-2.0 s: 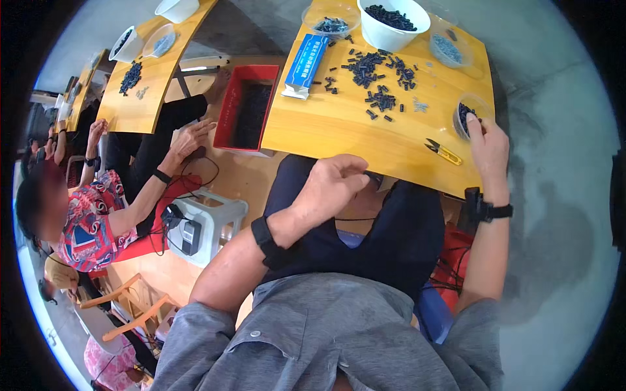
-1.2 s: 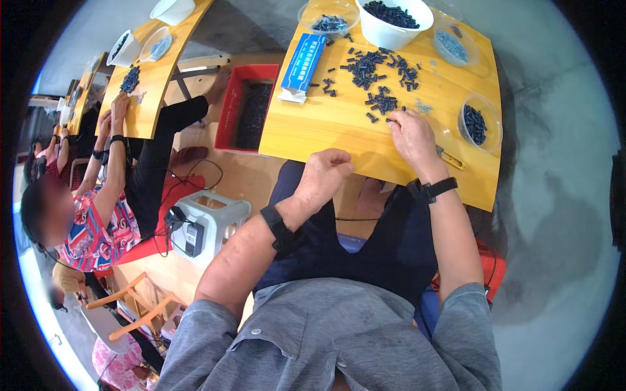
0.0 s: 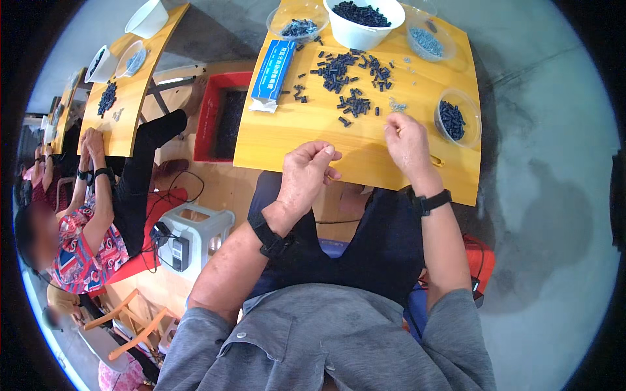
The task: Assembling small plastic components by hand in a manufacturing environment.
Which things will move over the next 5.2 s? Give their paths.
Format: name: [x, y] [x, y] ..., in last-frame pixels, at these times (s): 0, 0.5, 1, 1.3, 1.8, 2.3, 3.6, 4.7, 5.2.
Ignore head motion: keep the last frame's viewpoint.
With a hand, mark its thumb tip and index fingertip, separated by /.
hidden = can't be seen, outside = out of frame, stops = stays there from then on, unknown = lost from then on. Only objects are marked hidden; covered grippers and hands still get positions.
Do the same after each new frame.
small black plastic sleeve: hidden hidden [330, 158] [335, 151] [347, 171] [347, 185] hidden [343, 177] [337, 168]
tiny light blue insert: hidden hidden hidden hidden [367, 149] [354, 178] [350, 188] hidden hidden
left hand: [330, 147]/[336, 152] [326, 160]/[329, 164] [330, 162]/[332, 162] [334, 155]/[337, 152] [345, 173]/[350, 165] [348, 186]/[353, 178] [349, 189]/[355, 187] [344, 182]/[347, 181] [338, 171]/[343, 168]
right hand: [385, 126]/[387, 120] [397, 122]/[393, 114] [387, 123]/[387, 119] [383, 119]/[380, 121] [373, 150]/[366, 147] [363, 174]/[356, 174] [357, 190]/[360, 190] [352, 125]/[357, 124] [367, 123]/[365, 124]

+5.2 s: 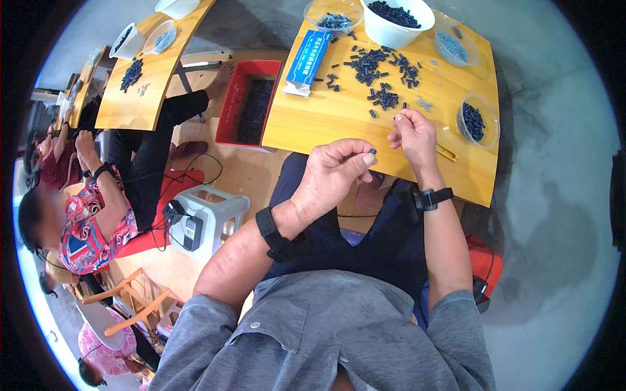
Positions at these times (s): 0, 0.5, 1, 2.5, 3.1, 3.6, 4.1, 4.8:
small black plastic sleeve: [373, 152] [377, 144] [378, 155] [381, 166] [380, 164] [379, 158] [374, 151] [387, 159]
small black plastic piece: [386, 123] [395, 134] hidden hidden [384, 165] [382, 158] [375, 151] [390, 158]
left hand: [370, 156]/[375, 154] [376, 149]/[380, 145] [377, 161]/[379, 154] [378, 172]/[386, 164] [376, 170]/[383, 164] [374, 164]/[382, 161] [372, 155]/[379, 152] [382, 163]/[386, 161]
right hand: [396, 118]/[393, 118] [406, 130]/[397, 133] [386, 142]/[378, 146] unknown

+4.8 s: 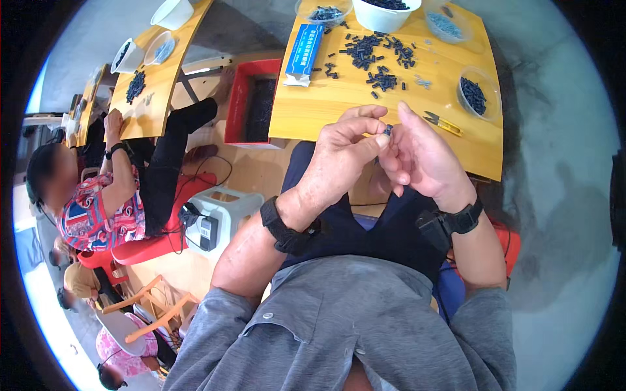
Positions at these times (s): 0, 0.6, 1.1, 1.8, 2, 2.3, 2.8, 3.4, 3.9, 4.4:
small black plastic piece: [389, 128] [389, 141] hidden hidden hidden hidden hidden hidden hidden hidden
small black plastic sleeve: [403, 86] [403, 86] [403, 86] [403, 86] [403, 86] [403, 86] [399, 95] [387, 132] [383, 141] hidden
left hand: [383, 135]/[387, 134] [384, 148]/[395, 145] [378, 146]/[388, 140] [362, 140]/[362, 140] [359, 143]/[360, 143] [357, 144]/[359, 143] [374, 121]/[374, 112] [386, 135]/[384, 139] [381, 148]/[382, 149] [374, 146]/[376, 145]
right hand: [404, 105]/[390, 146] [390, 121]/[394, 162] [381, 126]/[363, 142] [437, 84]/[443, 86] [406, 91]/[414, 92] [402, 91]/[408, 92] [405, 100]/[401, 97] [393, 134]/[387, 136] [391, 140]/[387, 140] [441, 125]/[445, 119]

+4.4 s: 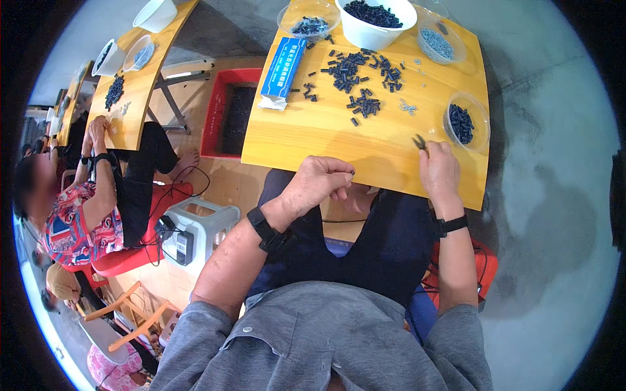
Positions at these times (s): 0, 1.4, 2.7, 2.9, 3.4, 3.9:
small black plastic sleeve: hidden [349, 160] [355, 193] [358, 204] [361, 216] [358, 206]
left hand: [350, 177]/[352, 175] [348, 163]/[352, 162] [357, 191]/[363, 189] [360, 199]/[367, 196] [362, 208]/[370, 206] [359, 201]/[368, 202]
right hand: [423, 153]/[427, 147] [387, 125]/[386, 130] [372, 190]/[365, 187] [374, 197]/[371, 188] [376, 209]/[374, 207] [374, 203]/[371, 202]

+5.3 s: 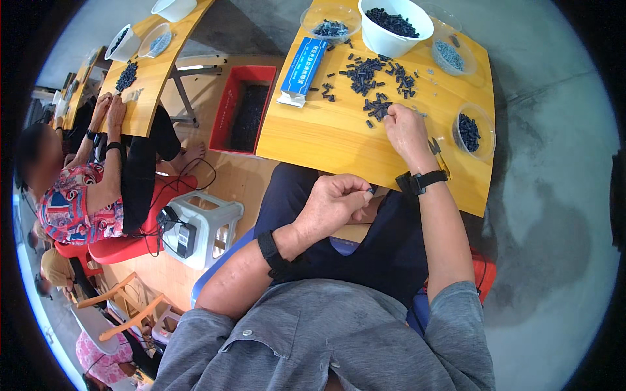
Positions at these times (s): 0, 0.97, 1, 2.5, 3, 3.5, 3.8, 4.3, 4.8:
small black plastic sleeve: [371, 191] [361, 169] [362, 168] [365, 185] [368, 186] [371, 190] [373, 193] stops
small black plastic piece: hidden hidden hidden [371, 179] [371, 181] [372, 188] [374, 192] stops
left hand: [368, 194]/[370, 197] [357, 176]/[362, 177] [357, 174]/[363, 175] [361, 190]/[369, 189] [362, 188]/[372, 189] [367, 191]/[374, 193] [371, 198]/[378, 198] [371, 206]/[376, 203] [372, 203]/[377, 201]
right hand: [389, 117]/[392, 116] [397, 121]/[397, 119] [399, 122]/[398, 120] [379, 180]/[373, 173] [381, 181]/[374, 178] [377, 188]/[373, 182] [381, 194]/[376, 188] [383, 198]/[376, 195] [381, 195]/[376, 194]

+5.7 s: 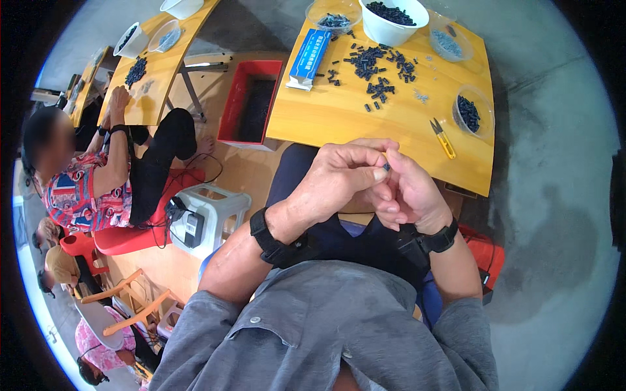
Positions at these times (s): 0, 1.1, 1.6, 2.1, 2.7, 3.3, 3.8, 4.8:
small black plastic sleeve: hidden hidden hidden [383, 102] [379, 114] [362, 119] [354, 135] [375, 133]
left hand: [381, 172]/[391, 173] [370, 156]/[369, 147] [361, 142]/[359, 138] [359, 141]/[358, 138] [377, 120]/[377, 113] [362, 122]/[366, 123] [353, 138]/[354, 139] [373, 136]/[375, 135]
right hand: [391, 146]/[392, 193] [483, 100]/[487, 113] [395, 108]/[398, 108] [384, 104]/[389, 105] [384, 118]/[378, 116] [378, 127]/[374, 127] [417, 99]/[417, 99] [390, 127]/[386, 128]

